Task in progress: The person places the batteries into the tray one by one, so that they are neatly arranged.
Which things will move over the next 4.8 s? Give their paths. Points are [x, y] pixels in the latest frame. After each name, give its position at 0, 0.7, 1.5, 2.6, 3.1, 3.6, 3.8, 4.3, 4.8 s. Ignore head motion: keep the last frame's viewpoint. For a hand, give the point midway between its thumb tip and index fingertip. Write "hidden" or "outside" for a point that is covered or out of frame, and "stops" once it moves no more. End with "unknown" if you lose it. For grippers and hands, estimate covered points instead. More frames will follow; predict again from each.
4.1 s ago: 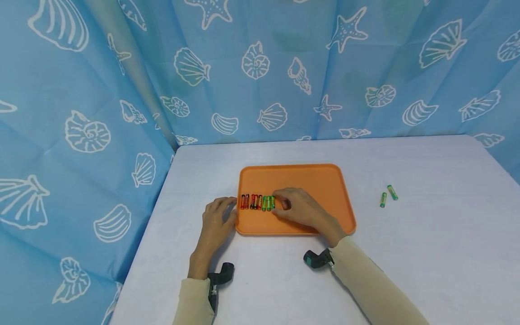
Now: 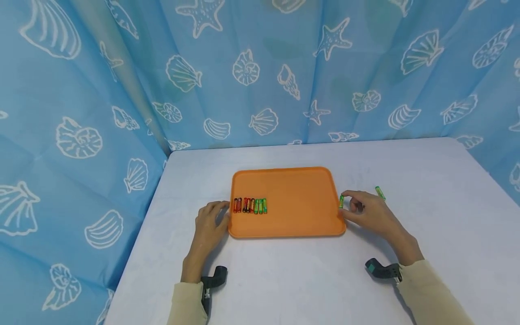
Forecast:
green battery: [342, 202] [320, 204] [290, 206] [270, 206] stops
right hand: [341, 204] [320, 205] [291, 209] [275, 210] [273, 209] [296, 201] [311, 198] [358, 194] [381, 194]

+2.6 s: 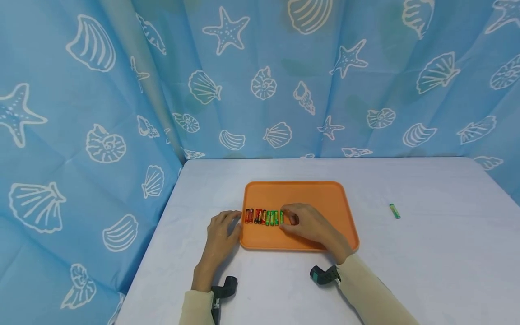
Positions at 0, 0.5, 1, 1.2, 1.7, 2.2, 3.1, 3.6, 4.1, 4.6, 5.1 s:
green battery: [395, 211] [395, 211] [395, 211] [395, 211] [395, 211] [395, 211] [392, 211] [368, 209] [342, 212] [322, 216] [311, 217]
right hand: [286, 222] [285, 221] [308, 213] [324, 211] [372, 210] [395, 210] [390, 212] [367, 211] [342, 214] [324, 217] [312, 218]

